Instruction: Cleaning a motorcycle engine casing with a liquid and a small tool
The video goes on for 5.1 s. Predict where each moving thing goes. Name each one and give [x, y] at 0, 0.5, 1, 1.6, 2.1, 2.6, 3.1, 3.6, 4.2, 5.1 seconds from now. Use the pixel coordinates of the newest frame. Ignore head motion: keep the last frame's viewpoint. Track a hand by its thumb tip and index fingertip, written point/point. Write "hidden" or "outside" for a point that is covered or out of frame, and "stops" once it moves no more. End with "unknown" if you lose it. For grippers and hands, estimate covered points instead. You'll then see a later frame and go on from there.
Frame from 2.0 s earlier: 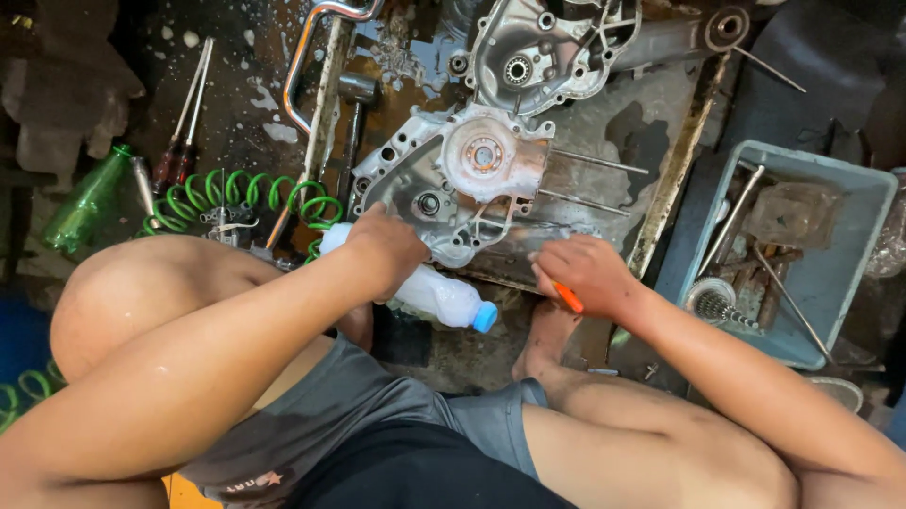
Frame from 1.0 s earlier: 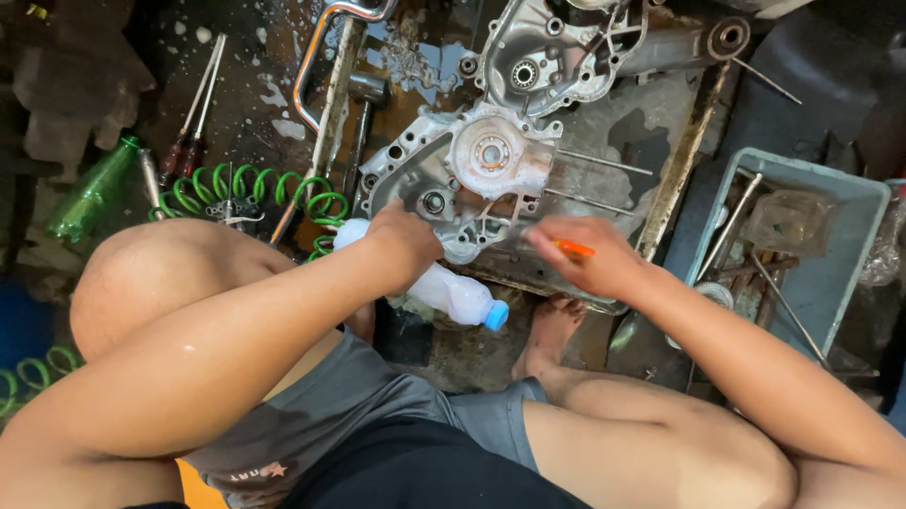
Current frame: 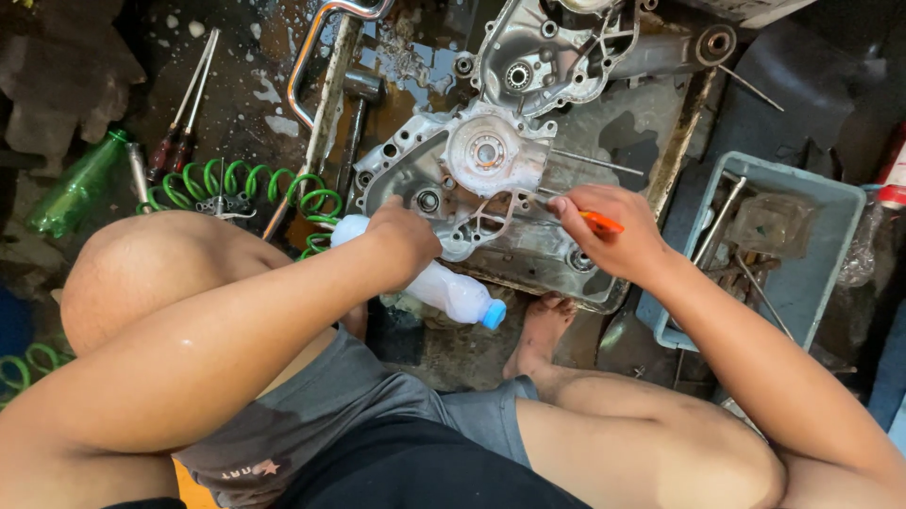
translucent plastic bottle with blue cap: [418, 276] [412, 264] [424, 173] [466, 154] [451, 154] [432, 157] [428, 161] [430, 162] [433, 158] [426, 153]
small orange-handled brush: [580, 215] [522, 201] [511, 232] [494, 221] [491, 230] [501, 224] [496, 223] [499, 228] [501, 229] [531, 195]
left hand: [400, 248]/[423, 262] [444, 221]/[410, 220] [383, 195]/[395, 157] [432, 162]/[433, 148] [407, 177]/[407, 159] [383, 198]/[394, 158] [380, 203]/[389, 159] [382, 204]/[391, 161] [384, 200]/[398, 159] [378, 196]/[391, 153]
right hand: [558, 199]/[571, 223] [506, 210]/[518, 206] [503, 238]/[512, 235] [487, 224]/[492, 232] [487, 233]/[502, 237] [495, 233]/[508, 236] [485, 230]/[492, 227] [490, 236]/[503, 235] [495, 234]/[507, 235] [521, 201]/[539, 201]

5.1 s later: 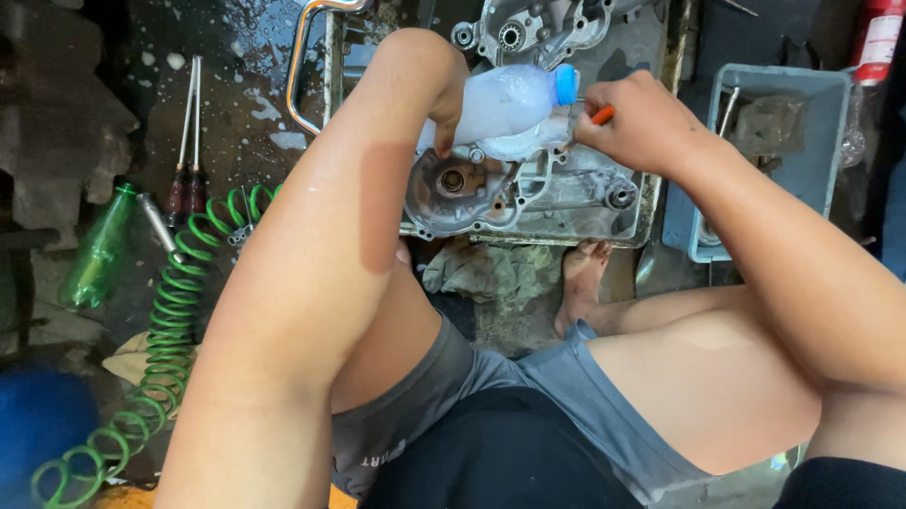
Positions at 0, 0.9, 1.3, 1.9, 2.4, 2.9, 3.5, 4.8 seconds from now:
translucent plastic bottle with blue cap: [474, 107] [446, 97] [448, 93] [445, 97] stops
small orange-handled brush: [592, 117] [539, 123] [530, 120] [536, 122] [538, 120] [531, 121] [544, 103] [531, 126]
left hand: [436, 160]/[436, 119] [411, 155]/[400, 114] [410, 153]/[400, 116] stops
right hand: [585, 124]/[598, 123] [534, 126]/[544, 113] [532, 134]/[540, 128] [538, 126]/[532, 119] [540, 128]/[541, 134] [518, 129]/[524, 134] [542, 108]/[549, 111] [516, 122]/[528, 120]

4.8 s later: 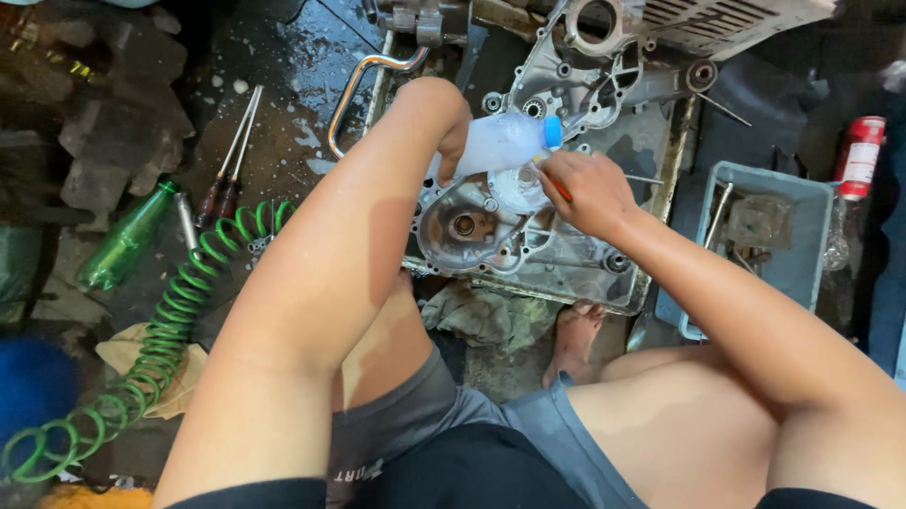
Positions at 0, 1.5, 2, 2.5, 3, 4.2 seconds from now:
small orange-handled brush: [552, 181] [625, 189] [636, 191] [626, 167] [584, 169] [563, 160]
left hand: [437, 186]/[432, 157] [447, 204]/[450, 156] [440, 203]/[444, 151] [438, 206]/[444, 158] [437, 206]/[440, 158] [433, 188]/[430, 153]
right hand: [539, 176]/[550, 176] [614, 185]/[614, 184] [618, 188]/[607, 196] [610, 168]/[614, 180] [571, 178]/[577, 185] [546, 166]/[543, 173]

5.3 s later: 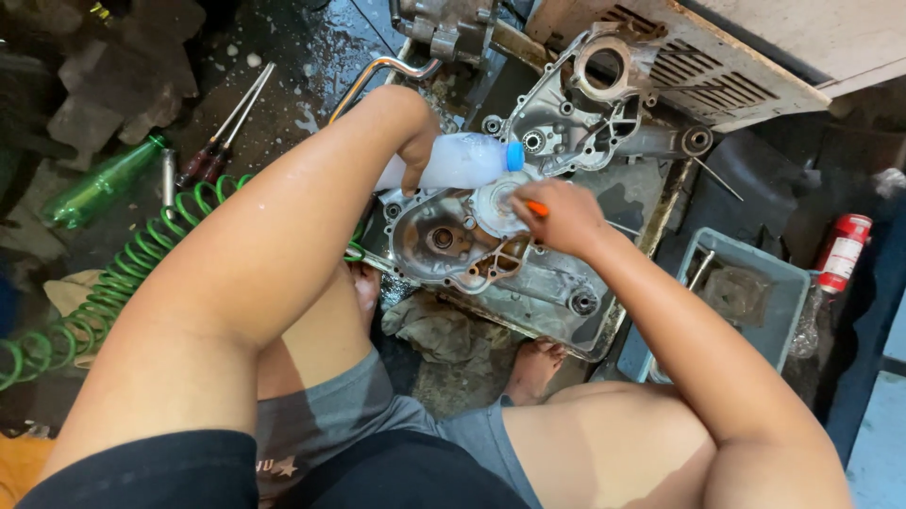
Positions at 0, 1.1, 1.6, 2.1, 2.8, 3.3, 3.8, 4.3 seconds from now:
small orange-handled brush: [527, 205] [552, 206] [579, 208] [575, 223] [579, 237] [610, 185] [595, 187] [581, 207]
right hand: [512, 201]/[513, 200] [535, 196]/[543, 212] [565, 204]/[565, 201] [564, 221]/[564, 222] [567, 222]/[569, 216] [593, 180]/[583, 189] [584, 179]/[586, 185] [563, 201]/[548, 214]

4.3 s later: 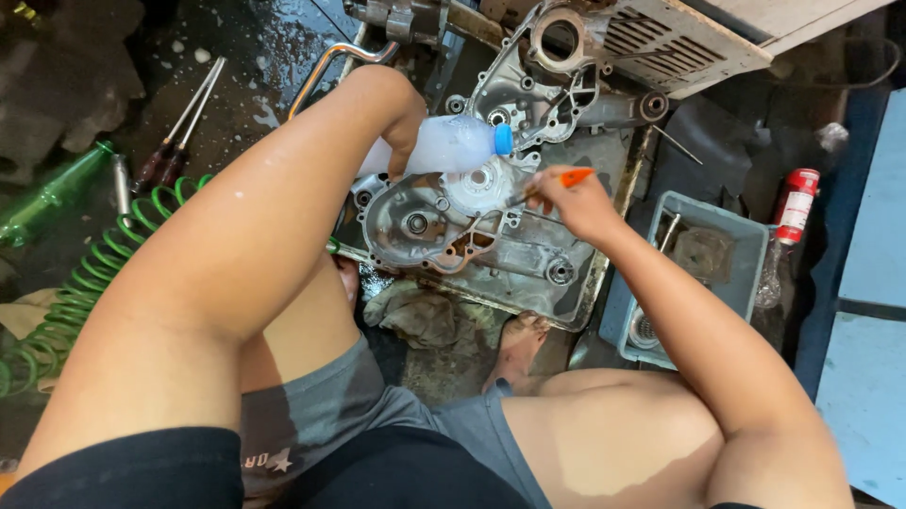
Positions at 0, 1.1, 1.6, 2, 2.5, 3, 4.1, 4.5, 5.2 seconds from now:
translucent plastic bottle with blue cap: [433, 146] [428, 159] [430, 156] [434, 152] [421, 143] [409, 135] [443, 142] stops
small orange-handled brush: [556, 182] [567, 199] [554, 212] [553, 216] [540, 124] [592, 126] [494, 219] [485, 217] [503, 193]
left hand: [386, 182]/[389, 151] [378, 195]/[392, 153] [379, 180]/[385, 156] [382, 177]/[383, 152] [374, 179]/[378, 148] [368, 175]/[369, 146] [394, 182]/[400, 148] stops
right hand: [538, 178]/[525, 192] [547, 192]/[539, 199] [543, 201]/[557, 212] [541, 204]/[548, 214] [529, 121]/[530, 139] [575, 116]/[567, 128] [487, 214]/[481, 196] [481, 207]/[479, 188] [496, 197]/[502, 206]

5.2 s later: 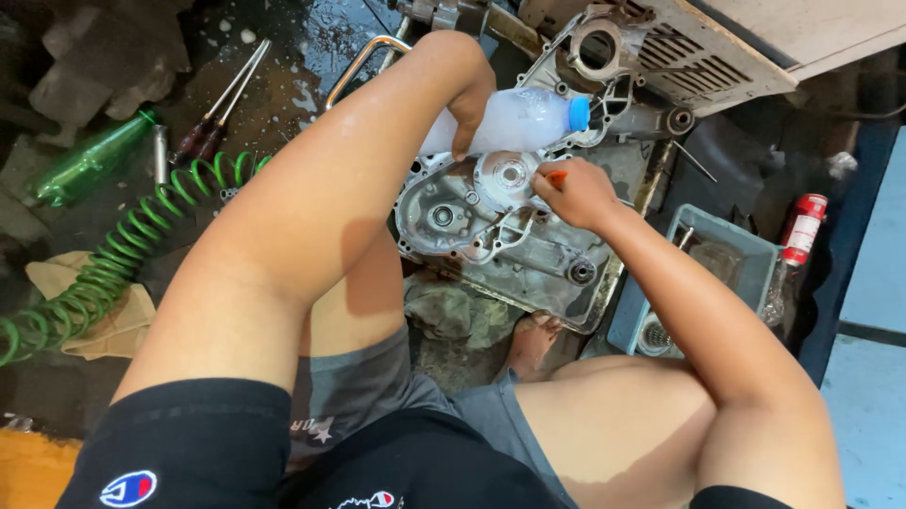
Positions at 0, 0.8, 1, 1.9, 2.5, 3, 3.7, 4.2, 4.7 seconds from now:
translucent plastic bottle with blue cap: [500, 122] [490, 127] [492, 119] [482, 131] [432, 154] [436, 147] [488, 89] [470, 105] [477, 115]
small orange-handled brush: [546, 178] [553, 182] [535, 179] [530, 171] [585, 173] [604, 190] [559, 168] [561, 170] [560, 162]
left hand: [449, 160]/[456, 126] [440, 160]/[446, 132] [441, 155]/[446, 125] [433, 162]/[436, 133] [402, 163]/[406, 155] [423, 164]/[421, 142] [458, 130]/[471, 78] [450, 144]/[472, 100] [448, 157]/[462, 123]
right hand: [540, 181]/[543, 191] [541, 180]/[536, 182] [524, 177]/[524, 178] [517, 172]/[517, 175] [569, 173]/[559, 173] [591, 191]/[589, 186] [547, 168]/[541, 177] [548, 159]/[543, 167] [547, 156]/[537, 159]

